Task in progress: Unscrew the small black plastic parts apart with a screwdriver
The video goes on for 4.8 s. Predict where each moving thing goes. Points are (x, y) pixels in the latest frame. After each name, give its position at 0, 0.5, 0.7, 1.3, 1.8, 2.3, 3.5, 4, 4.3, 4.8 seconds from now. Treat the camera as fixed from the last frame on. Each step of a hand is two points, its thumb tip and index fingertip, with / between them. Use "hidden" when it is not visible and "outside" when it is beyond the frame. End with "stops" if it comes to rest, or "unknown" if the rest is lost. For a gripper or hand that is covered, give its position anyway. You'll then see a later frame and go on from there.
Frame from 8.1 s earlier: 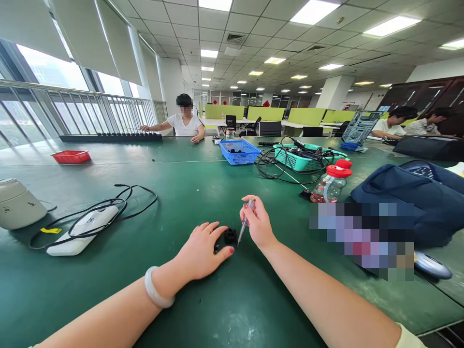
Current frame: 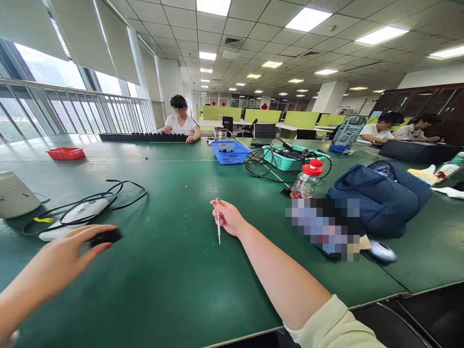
slim clear-handled screwdriver: (218, 221) (226, 210) (222, 209) (224, 209) (225, 210) (224, 208) (223, 208) (217, 203) (216, 204) (221, 200)
black plastic housing: (107, 237) (203, 223) stops
left hand: (108, 240)/(116, 230) (204, 227)/(211, 212) (204, 228)/(207, 211) (203, 227)/(208, 214) stops
right hand: (211, 202)/(213, 205) (229, 188)/(227, 203) (225, 190)/(223, 206) (219, 195)/(222, 210) (222, 191)/(225, 206) (221, 193)/(223, 209) (218, 197)/(226, 200) (219, 196)/(223, 186) (217, 199)/(217, 187) (223, 193)/(227, 184)

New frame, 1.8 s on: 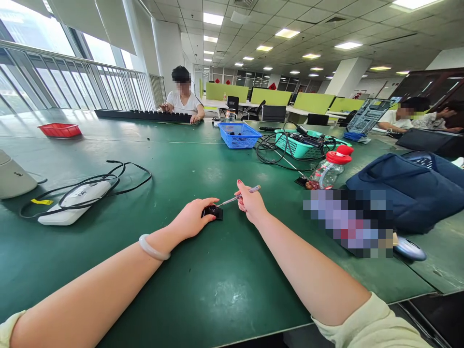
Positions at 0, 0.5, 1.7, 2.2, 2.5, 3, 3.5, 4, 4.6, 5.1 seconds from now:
slim clear-handled screwdriver: (239, 197) (239, 195) (238, 196) (233, 190) (232, 191) (236, 187) (235, 189) (234, 192) (234, 194) (235, 199)
right hand: (235, 177)/(238, 194) (236, 179)/(237, 196) (234, 183)/(241, 187) (237, 182)/(239, 172) (234, 186)/(233, 172) (239, 179)/(242, 169) (240, 178)/(243, 169) (236, 181)/(241, 176) (238, 182)/(242, 183) (243, 184)/(243, 181)

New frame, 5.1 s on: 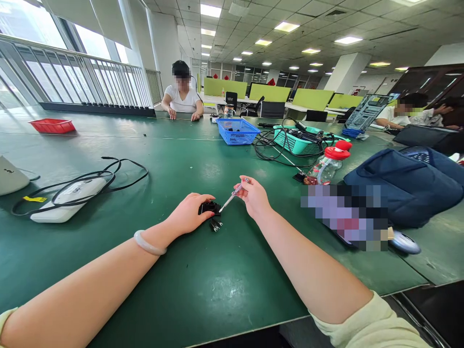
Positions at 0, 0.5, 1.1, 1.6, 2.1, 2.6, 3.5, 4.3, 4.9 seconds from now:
slim clear-handled screwdriver: (233, 195) (228, 188) (224, 191) (223, 191) (222, 194) (218, 196) (231, 189) (232, 188) (228, 191)
right hand: (242, 179)/(241, 177) (231, 183)/(231, 175) (226, 190)/(218, 181) (224, 191)/(217, 180) (224, 193)/(215, 184) (218, 197)/(208, 189) (225, 185)/(229, 180) (236, 181)/(236, 172) (229, 188)/(224, 178)

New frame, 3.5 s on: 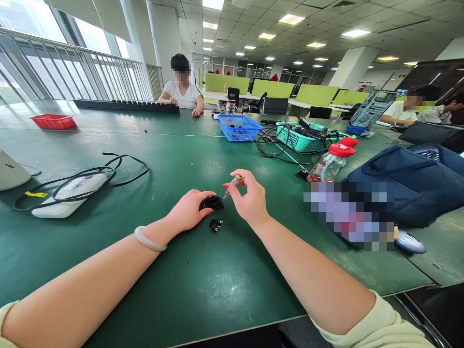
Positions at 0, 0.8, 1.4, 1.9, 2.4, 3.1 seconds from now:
slim clear-handled screwdriver: (232, 187) (233, 186) (229, 188) (227, 186) (228, 187) (239, 178)
left hand: (213, 210)/(216, 196) (211, 209)/(218, 197) (212, 209)/(218, 197) (213, 208)/(218, 196) (209, 200)/(218, 191) (219, 208)/(214, 192)
right hand: (226, 183)/(230, 177) (238, 178)/(238, 169) (230, 185)/(226, 175) (225, 185)/(223, 176) (227, 184)/(228, 175) (240, 176)/(240, 168)

